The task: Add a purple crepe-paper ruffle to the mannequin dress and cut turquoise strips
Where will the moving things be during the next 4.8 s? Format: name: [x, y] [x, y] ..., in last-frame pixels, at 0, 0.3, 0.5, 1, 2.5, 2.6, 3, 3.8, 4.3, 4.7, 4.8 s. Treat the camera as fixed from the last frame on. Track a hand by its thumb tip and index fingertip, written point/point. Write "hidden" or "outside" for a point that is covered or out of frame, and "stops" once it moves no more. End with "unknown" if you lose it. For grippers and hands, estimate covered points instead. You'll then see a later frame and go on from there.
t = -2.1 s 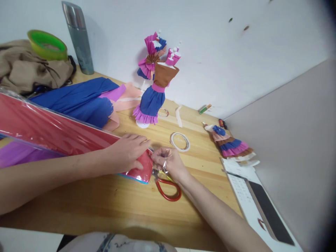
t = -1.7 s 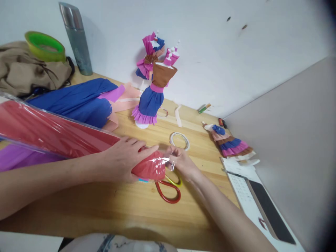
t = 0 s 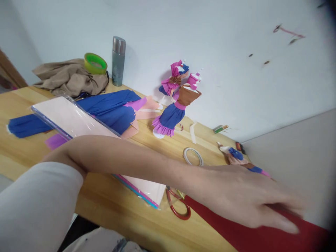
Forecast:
clear plastic pack of crepe paper: [97, 137] [97, 137] [97, 137] [97, 137] [113, 141] [110, 139] [110, 138] [107, 134] [103, 135] stops
folded red crepe paper: [257, 237] [237, 138] [149, 119] [75, 104] [85, 113] stops
left hand: [295, 229]/[287, 241] [187, 103]/[173, 110] unknown

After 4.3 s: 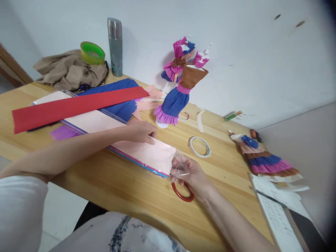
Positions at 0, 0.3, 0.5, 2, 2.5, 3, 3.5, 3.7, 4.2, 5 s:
right hand: [167, 171]/[175, 166] [168, 173]/[175, 165] [170, 169]/[175, 164] [171, 162]/[172, 163] [169, 160]/[175, 163] [173, 161]/[176, 164] [174, 162]/[178, 165] [173, 162]/[178, 167] [178, 165]/[184, 169] [171, 167]/[179, 172]

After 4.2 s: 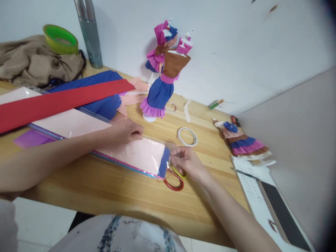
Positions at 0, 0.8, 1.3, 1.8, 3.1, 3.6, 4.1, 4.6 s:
clear plastic pack of crepe paper: [81, 125] [80, 126] [82, 126] [82, 128] [79, 128] [83, 129] [87, 133] [88, 130]
left hand: [140, 136]/[133, 139] [140, 134]/[134, 137] [142, 137]/[146, 132] [143, 169]/[157, 144] [146, 158]/[156, 143] [165, 155]/[169, 159] [166, 179]/[160, 180] [139, 153]/[136, 157]
right hand: [166, 158]/[172, 161] [159, 162]/[168, 165] [160, 156]/[173, 155] [160, 155]/[170, 154] [155, 173]/[166, 168] [161, 171]/[172, 168] [168, 166]/[175, 164] [170, 165]/[172, 157]

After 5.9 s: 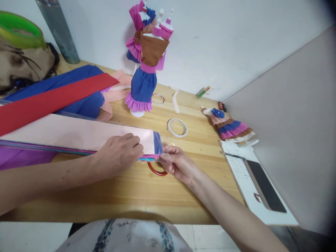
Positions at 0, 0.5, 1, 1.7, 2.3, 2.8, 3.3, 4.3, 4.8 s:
folded bright pink crepe paper: hidden hidden hidden hidden hidden [158, 160] [158, 160] [164, 162] [165, 162]
left hand: [138, 149]/[133, 156] [141, 151]/[138, 159] [164, 157]/[169, 154] [160, 157]/[154, 156] [158, 156]/[156, 157] [157, 154]/[152, 157] [153, 156]/[150, 158] [165, 164]/[166, 152] [165, 167]/[169, 160]
right hand: [159, 154]/[161, 156] [158, 157]/[158, 154] [157, 161]/[160, 159] [159, 161]/[159, 160] [157, 161]/[157, 162] [158, 162]/[159, 164] [162, 163]/[162, 165] [160, 153]/[162, 150] [163, 152]/[166, 152]

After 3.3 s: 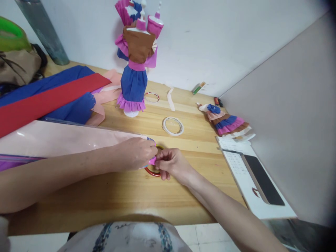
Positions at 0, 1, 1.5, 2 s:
folded bright pink crepe paper: [153, 161] [159, 164] [160, 163] [163, 154]
left hand: [148, 157]/[145, 160] [160, 166]/[161, 152] [160, 168]/[164, 161] [157, 171]/[153, 167]
right hand: [156, 164]/[157, 167] [154, 154]/[156, 151] [157, 153]/[161, 152] [159, 150]/[164, 154]

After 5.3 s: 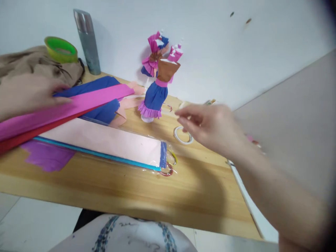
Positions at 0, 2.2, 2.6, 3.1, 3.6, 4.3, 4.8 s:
clear plastic pack of crepe paper: [92, 139] [92, 130] [91, 132] [88, 137] [94, 135] [100, 135] [97, 135]
right hand: [178, 119]/[174, 122] [163, 155]/[163, 149] [162, 153]/[164, 150] [163, 153]/[164, 149] [169, 154]/[171, 152] [179, 145]/[179, 150] [166, 144]/[173, 144]

